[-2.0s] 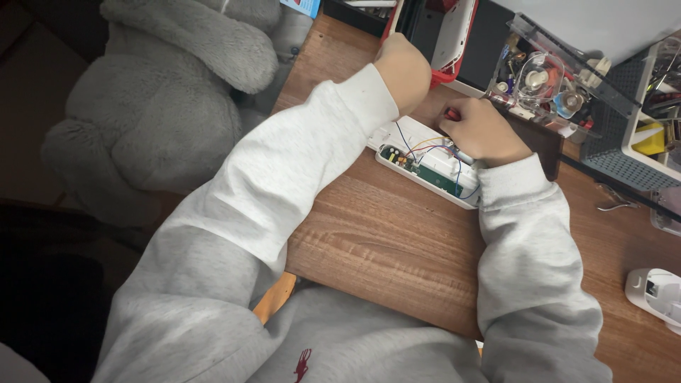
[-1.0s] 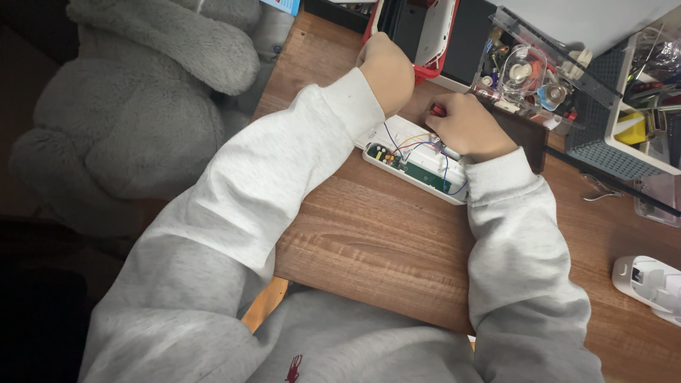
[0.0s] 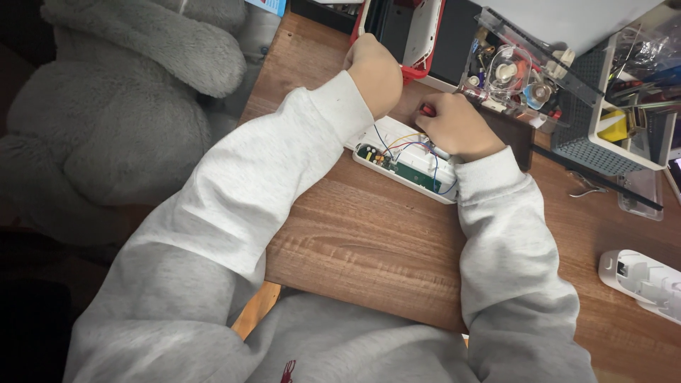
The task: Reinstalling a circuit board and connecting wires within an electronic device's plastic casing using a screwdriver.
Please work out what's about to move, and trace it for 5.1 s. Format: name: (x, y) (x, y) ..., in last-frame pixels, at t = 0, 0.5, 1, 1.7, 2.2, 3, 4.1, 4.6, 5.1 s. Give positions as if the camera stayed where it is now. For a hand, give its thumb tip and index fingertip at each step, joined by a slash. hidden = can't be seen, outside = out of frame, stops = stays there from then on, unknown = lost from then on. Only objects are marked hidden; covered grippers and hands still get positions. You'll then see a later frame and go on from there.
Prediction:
red-handled screwdriver: (428, 110) (430, 110) (433, 109) (479, 105) (574, 149) outside hidden (437, 95) (428, 104)
left hand: (371, 95)/(374, 96) (374, 94)/(375, 97) (374, 96)/(373, 101) (378, 98)/(374, 100) (396, 89)/(382, 89) (400, 88)/(389, 88) (425, 87)/(411, 83) (420, 66)/(412, 72) (413, 63)/(413, 69)
right hand: (421, 116)/(419, 125) (425, 116)/(430, 128) (427, 115)/(426, 126) (465, 111)/(459, 109) unknown

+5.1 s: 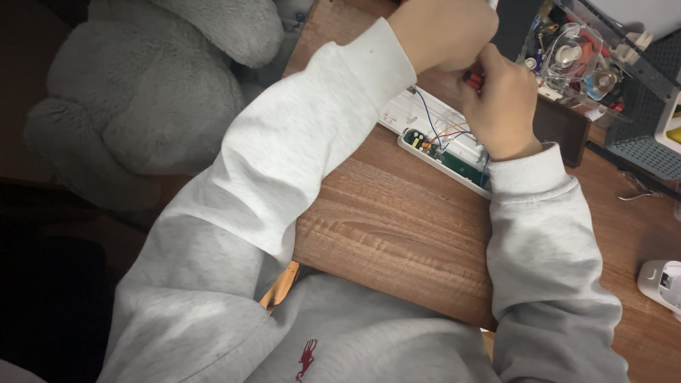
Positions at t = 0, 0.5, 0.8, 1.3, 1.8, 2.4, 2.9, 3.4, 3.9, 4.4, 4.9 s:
red-handled screwdriver: (475, 81) (476, 78) (469, 82) (464, 85) (460, 86) (461, 87) stops
left hand: (463, 32)/(461, 40) (465, 29)/(462, 35) (450, 31)/(454, 42) (431, 54)/(437, 62) (433, 52)/(434, 61) (431, 64)/(432, 66) (432, 67)/(433, 65) (424, 74)/(429, 78) (431, 63)/(431, 69) (438, 52)/(436, 61) (426, 69)/(428, 78)
right hand: (470, 83)/(478, 73) (472, 80)/(475, 67) (460, 81)/(457, 77) (456, 86)/(459, 91) (453, 87)/(457, 92) (448, 87)/(455, 88) (445, 87)/(453, 82) (452, 88)/(460, 90) (440, 85)/(458, 90) (438, 84)/(454, 88) (464, 91)/(464, 97)

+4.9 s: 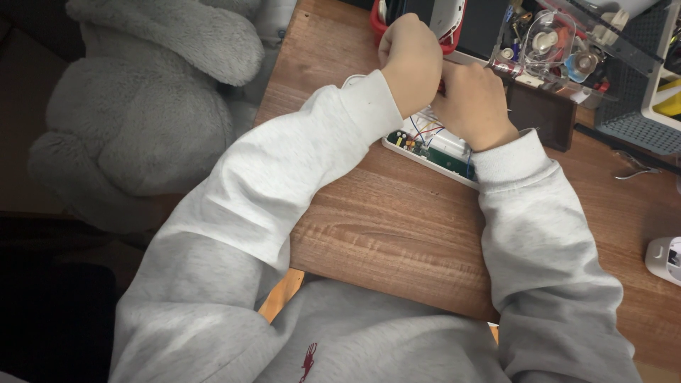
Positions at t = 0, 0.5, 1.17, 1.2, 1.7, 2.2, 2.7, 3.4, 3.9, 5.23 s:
right hand: (441, 87)/(443, 93) (438, 87)/(439, 92) (433, 86)/(437, 87) (434, 87)/(437, 87) (437, 87)/(441, 93) (425, 86)/(434, 87) (435, 90)/(438, 93) (429, 87)/(434, 86) stops

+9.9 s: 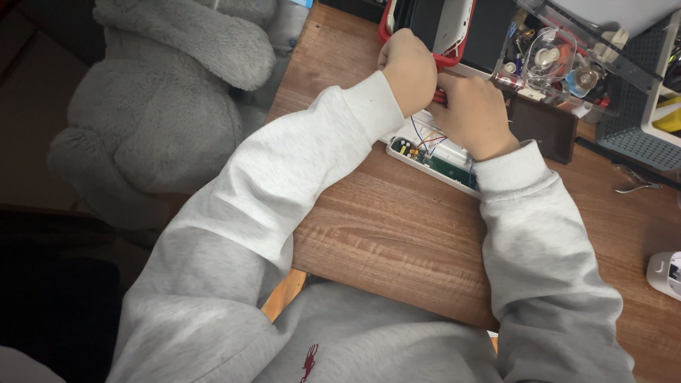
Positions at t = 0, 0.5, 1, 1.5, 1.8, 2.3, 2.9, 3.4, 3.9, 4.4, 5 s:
red-handled screwdriver: (439, 96) (438, 96) (439, 96) (441, 96) hidden hidden hidden (439, 98) (447, 88) (454, 80) (441, 95)
left hand: (406, 84)/(406, 89) (407, 85)/(409, 88) (406, 80)/(409, 86) (405, 79)/(411, 90) (407, 78)/(416, 93) (410, 87)/(417, 99) (407, 87)/(413, 98) (412, 75)/(416, 84) (439, 54)/(447, 52) (435, 56)/(429, 62) (421, 93)/(412, 97)
right hand: (433, 98)/(439, 100) (432, 97)/(437, 98) (433, 97)/(438, 101) (436, 98)/(440, 102) (438, 102)/(446, 107) (436, 102)/(443, 105) (438, 102)/(442, 104) (434, 101)/(439, 105) (443, 89)/(448, 91) (457, 82)/(449, 72) (416, 102)/(428, 102)

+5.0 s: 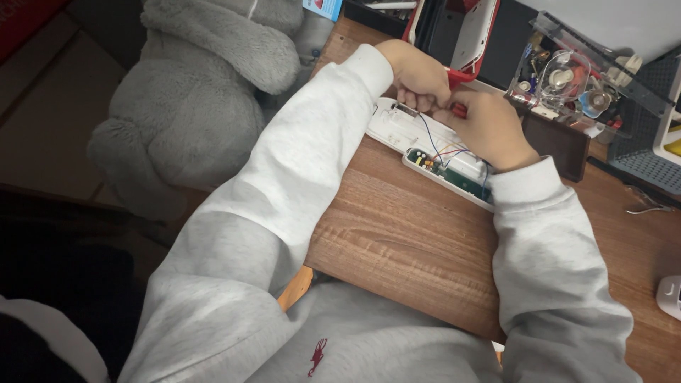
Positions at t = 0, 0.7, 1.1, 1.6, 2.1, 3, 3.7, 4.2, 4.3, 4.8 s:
red-handled screwdriver: (459, 110) (416, 111) (411, 116) (407, 114) (405, 116) (409, 120) (410, 121) (411, 122) (410, 122) (416, 114)
left hand: (440, 107)/(431, 110) (425, 106)/(427, 112) (424, 104)/(427, 107) (434, 104)/(436, 105) (447, 102)/(442, 103) (441, 105)/(450, 116) (439, 108)/(451, 120) (431, 107)/(449, 119) (431, 107)/(448, 118) (427, 107)/(436, 110)
right hand: (434, 115)/(446, 116) (414, 113)/(413, 117) (412, 115)/(419, 113) (410, 119)/(421, 115) (405, 118)/(423, 118) (408, 119)/(427, 117) (413, 122)/(426, 115) (413, 123)/(421, 115) (414, 123)/(420, 116) (414, 114)/(417, 113)

